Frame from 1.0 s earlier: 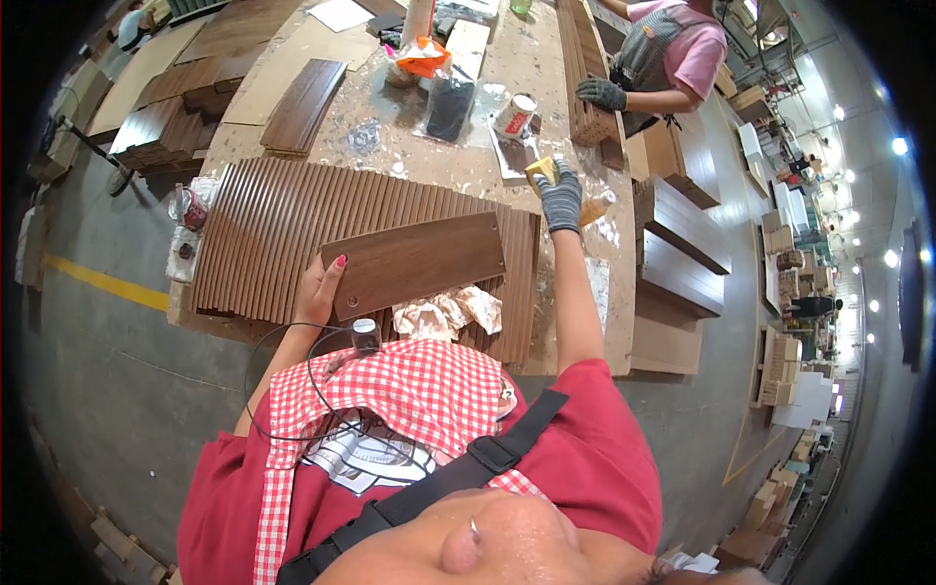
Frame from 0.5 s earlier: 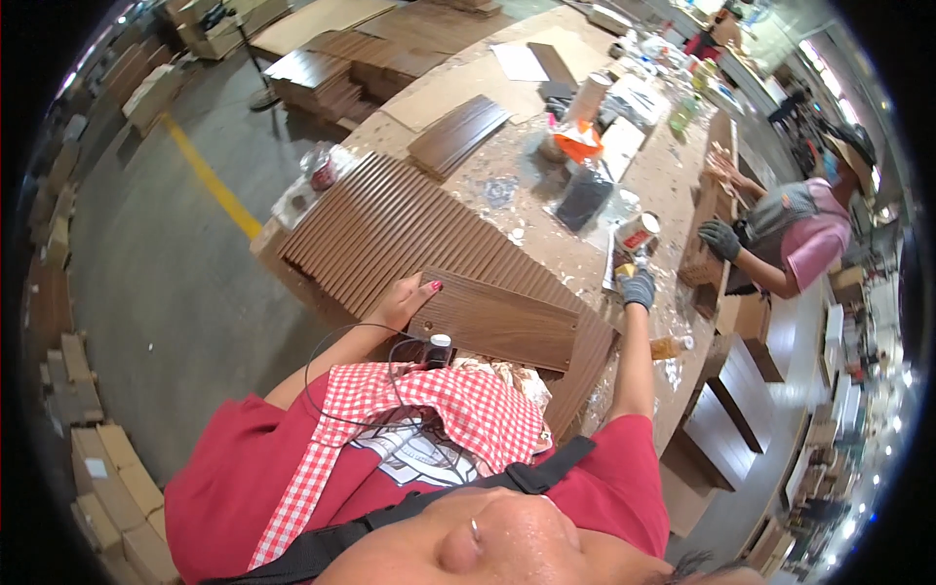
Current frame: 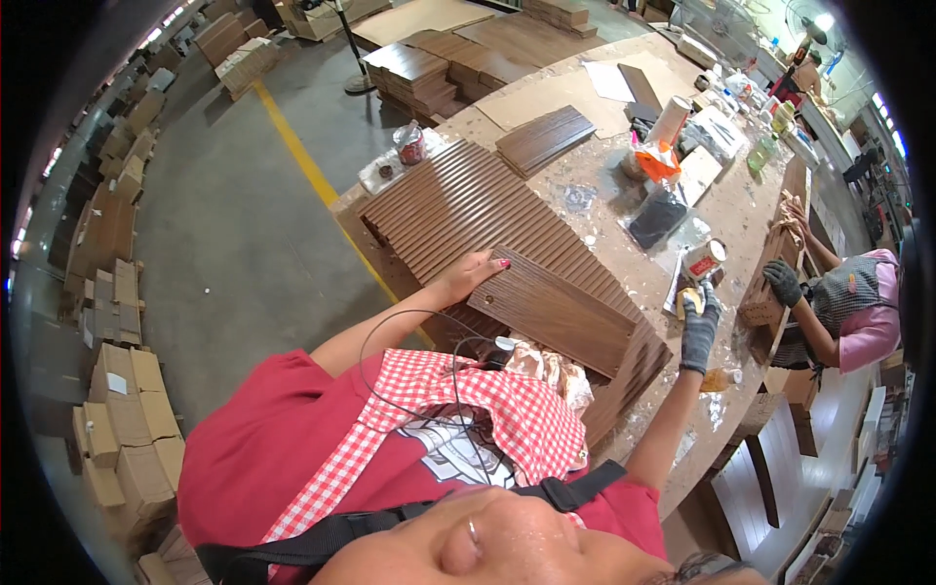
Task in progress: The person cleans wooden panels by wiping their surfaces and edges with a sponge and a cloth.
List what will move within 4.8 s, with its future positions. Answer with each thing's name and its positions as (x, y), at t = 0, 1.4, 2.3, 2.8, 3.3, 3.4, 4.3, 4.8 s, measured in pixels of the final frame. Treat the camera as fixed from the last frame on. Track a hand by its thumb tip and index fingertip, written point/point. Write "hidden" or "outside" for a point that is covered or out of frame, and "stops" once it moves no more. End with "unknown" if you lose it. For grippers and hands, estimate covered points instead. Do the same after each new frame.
brown wooden panel with holes: (553, 310) (577, 258) (580, 278) (571, 276) (589, 284) (592, 284) (559, 289) (559, 295)
stained white cloth: (547, 371) (534, 278) (605, 322) (631, 327) (527, 263) (520, 267) (631, 270) (626, 299)
left hand: (500, 261)/(493, 273) (531, 242)/(536, 242) (538, 260)/(540, 258) (529, 255)/(532, 253) (524, 279)/(527, 260) (519, 278)/(523, 257) (532, 298)/(536, 285) (536, 304)/(549, 288)
right hand: (687, 298)/(704, 286) (532, 301)/(530, 276) (585, 321)/(597, 314) (614, 335)/(637, 316) (565, 268)/(565, 238) (546, 267)/(546, 237) (644, 272)/(650, 254) (640, 300)/(645, 293)

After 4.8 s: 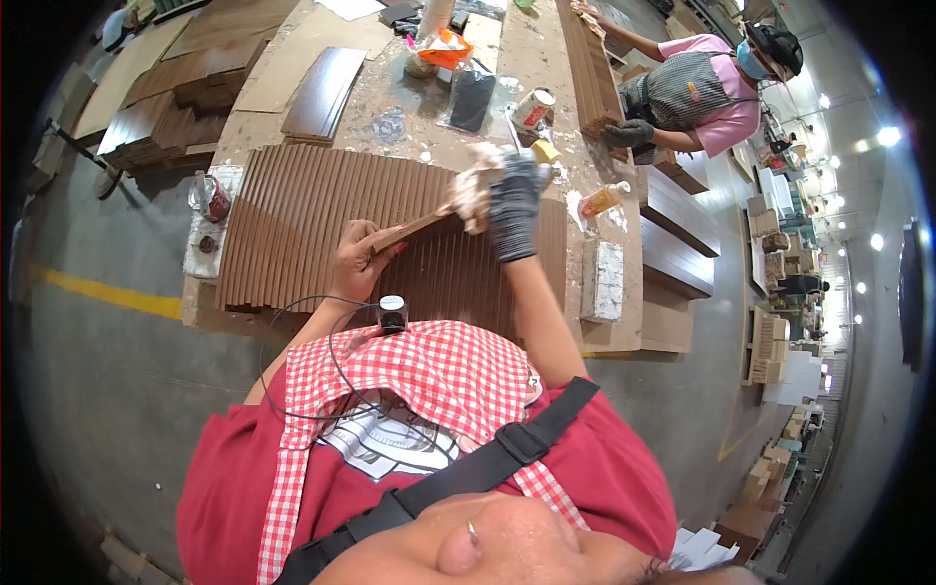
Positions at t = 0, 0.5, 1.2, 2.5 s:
brown wooden panel with holes: (415, 227) (445, 208) (439, 252) (444, 228)
stained white cloth: (477, 187) (593, 170) (603, 189) (639, 208)
plastic bottle of amber liquid: (603, 199) (595, 202) (585, 206) (606, 191)
left hand: (400, 249)/(401, 227) (381, 251)/(380, 233) (388, 302)/(396, 285) (375, 230)/(375, 212)
right hand: (490, 179)/(490, 169) (609, 163)/(606, 159) (610, 182)/(621, 175) (649, 202)/(660, 198)

